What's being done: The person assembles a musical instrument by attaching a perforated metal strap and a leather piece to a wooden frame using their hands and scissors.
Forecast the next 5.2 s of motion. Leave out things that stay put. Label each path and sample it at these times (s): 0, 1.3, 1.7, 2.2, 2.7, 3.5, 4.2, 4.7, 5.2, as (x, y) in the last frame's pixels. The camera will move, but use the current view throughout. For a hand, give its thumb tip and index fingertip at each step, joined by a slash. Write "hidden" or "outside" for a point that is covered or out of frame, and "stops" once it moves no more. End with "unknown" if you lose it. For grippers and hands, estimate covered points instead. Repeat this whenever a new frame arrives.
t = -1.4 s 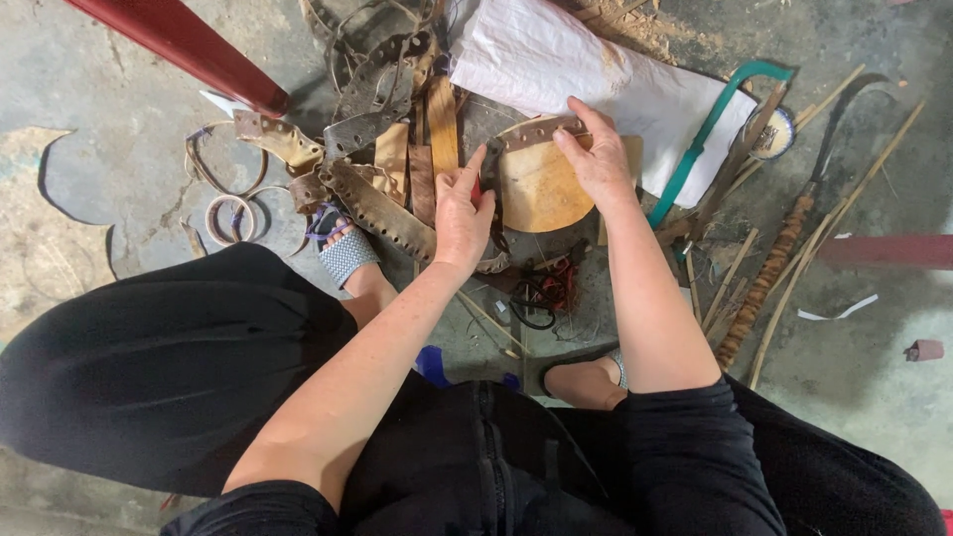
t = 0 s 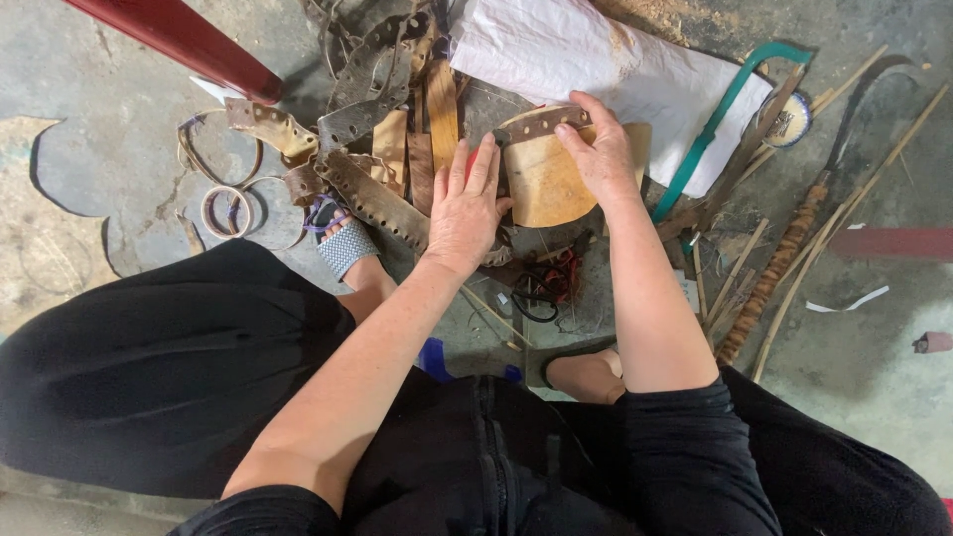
short brown perforated strip: (538, 124) (534, 126) (542, 132) (543, 133) (549, 134) stops
left hand: (511, 199)/(494, 147) (512, 200)/(494, 141) (509, 204)/(506, 134) (491, 168)/(497, 131) (492, 158)/(505, 123) (505, 177)/(518, 139) (505, 190)/(513, 125) (497, 200)/(512, 127) (498, 203)/(512, 129)
right hand: (561, 128)/(567, 96) (566, 130)/(562, 104) (573, 141)/(577, 115) (571, 143)/(576, 114) stops

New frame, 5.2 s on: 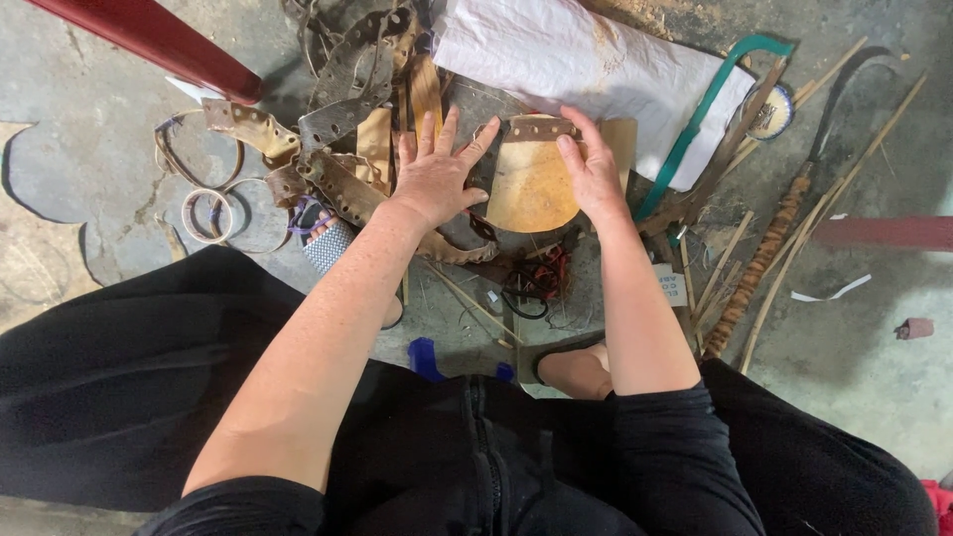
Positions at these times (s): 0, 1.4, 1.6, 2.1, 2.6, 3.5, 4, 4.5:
long perforated leather strap: (347, 191) (347, 191) (347, 191) (347, 191) (343, 208) (305, 182) (194, 119) (238, 174)
left hand: (484, 198)/(497, 122) (481, 203)/(496, 126) (480, 201)/(493, 122) (393, 184)/(387, 197) (456, 270)/(465, 254) (418, 291)/(407, 293) (220, 148)/(225, 114) (277, 196)/(288, 181)
right hand: (558, 142)/(561, 112) (554, 142)/(569, 106) (553, 144)/(570, 108) (563, 212)/(564, 233) (482, 292)/(497, 298) (462, 322)/(477, 317) (442, 327)/(448, 323) (438, 99)/(411, 84)

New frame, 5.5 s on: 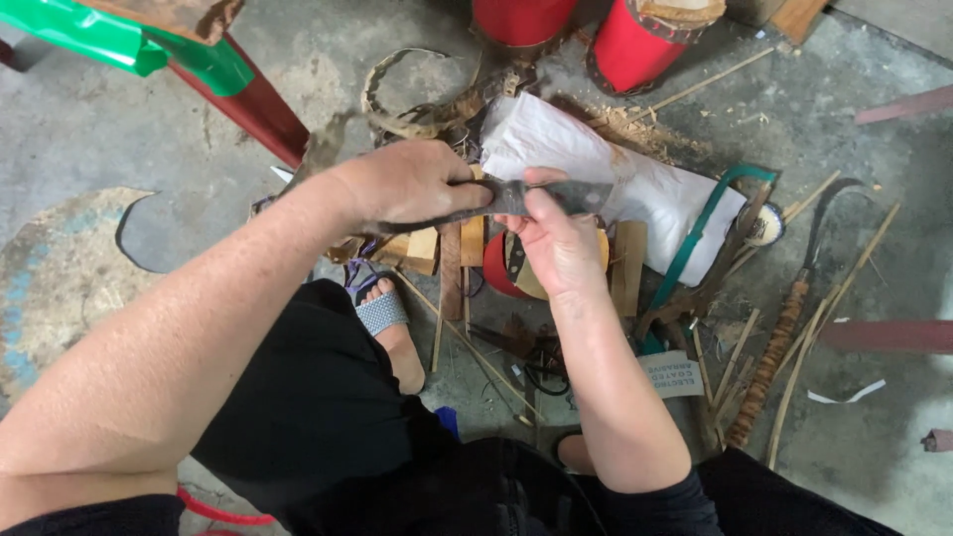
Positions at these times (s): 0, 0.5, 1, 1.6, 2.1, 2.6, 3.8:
long perforated leather strap: (432, 211) (454, 198) (523, 166) (722, 87) (682, 113) (672, 122) (657, 148)
left hand: (488, 191)/(467, 215) (462, 222)/(450, 230) (504, 207)/(493, 192) (659, 100)/(621, 112) (623, 177)/(629, 166) (615, 179)/(619, 172) (607, 180)/(605, 173)
right hand: (528, 190)/(531, 172) (516, 202)/(510, 190) (571, 240)/(557, 226) (660, 243)/(658, 223) (617, 272)/(616, 265) (607, 271)/(612, 269) (602, 277)/(609, 268)

